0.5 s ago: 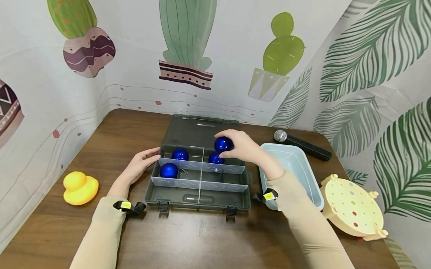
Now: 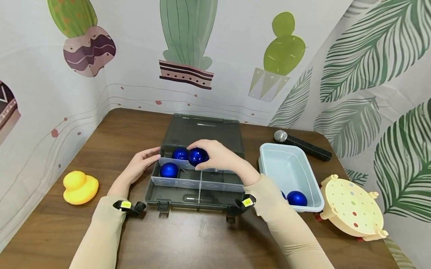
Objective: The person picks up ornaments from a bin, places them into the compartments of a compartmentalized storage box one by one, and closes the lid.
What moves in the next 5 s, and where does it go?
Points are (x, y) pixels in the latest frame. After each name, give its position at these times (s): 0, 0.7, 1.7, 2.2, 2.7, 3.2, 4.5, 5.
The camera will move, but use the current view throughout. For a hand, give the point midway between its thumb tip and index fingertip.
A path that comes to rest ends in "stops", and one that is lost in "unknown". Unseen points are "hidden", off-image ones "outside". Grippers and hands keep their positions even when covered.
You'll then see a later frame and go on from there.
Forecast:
shiny blue ball ornament: (198, 157) (190, 168) (190, 170) (189, 170) (190, 171) (190, 171) (187, 173) (187, 173)
right hand: (191, 159) (184, 170) (185, 174) (185, 175) (185, 175) (185, 174) (198, 167) (228, 158)

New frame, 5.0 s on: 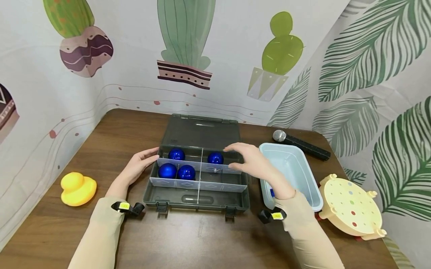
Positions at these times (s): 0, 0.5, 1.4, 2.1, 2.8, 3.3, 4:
glittery blue ball ornament: (272, 193) (272, 193) (272, 193) (272, 193) (276, 194) (276, 194) (275, 184)
right hand: (227, 158) (257, 163) (270, 182) (272, 194) (275, 198) (276, 199) (273, 186)

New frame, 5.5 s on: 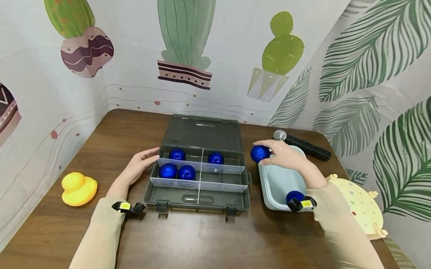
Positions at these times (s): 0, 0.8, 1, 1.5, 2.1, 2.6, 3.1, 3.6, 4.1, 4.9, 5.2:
glittery blue ball ornament: (260, 154) (223, 158) (218, 161) (212, 167) (211, 170) (211, 173) (211, 173) (211, 173) stops
right hand: (258, 153) (220, 158) (215, 161) (208, 168) (208, 172) (208, 174) (208, 175) (208, 175) (208, 175) (210, 172) (213, 171)

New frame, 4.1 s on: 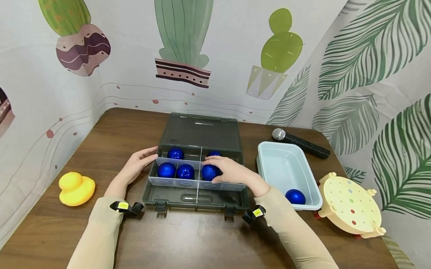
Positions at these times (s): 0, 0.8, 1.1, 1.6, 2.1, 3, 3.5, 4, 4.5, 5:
right hand: (207, 174) (209, 171) (212, 170) (224, 164) (238, 162) (270, 169) (279, 181) (286, 193) (288, 199) (290, 200)

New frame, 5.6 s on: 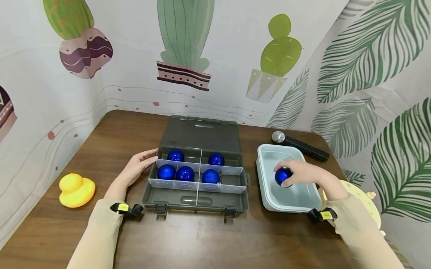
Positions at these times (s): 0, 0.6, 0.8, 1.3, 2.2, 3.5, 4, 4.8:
satin blue ball ornament: (284, 177) (267, 157) (259, 156) (244, 161) (234, 170) (233, 175) (232, 175) (231, 179)
right hand: (279, 180) (263, 158) (255, 156) (239, 162) (229, 172) (227, 177) stops

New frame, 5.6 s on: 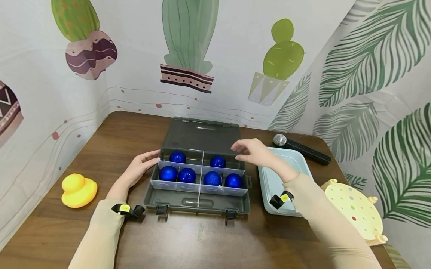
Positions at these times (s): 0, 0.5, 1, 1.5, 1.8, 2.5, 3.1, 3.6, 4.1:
translucent gray storage box lid: (203, 137) (203, 137) (203, 137) (203, 137) (203, 137) (203, 137) (203, 136) (204, 131) (206, 123)
right hand: (235, 154) (240, 135) (241, 131) (241, 136) (240, 138) (241, 142) (240, 141) (243, 135) (246, 131)

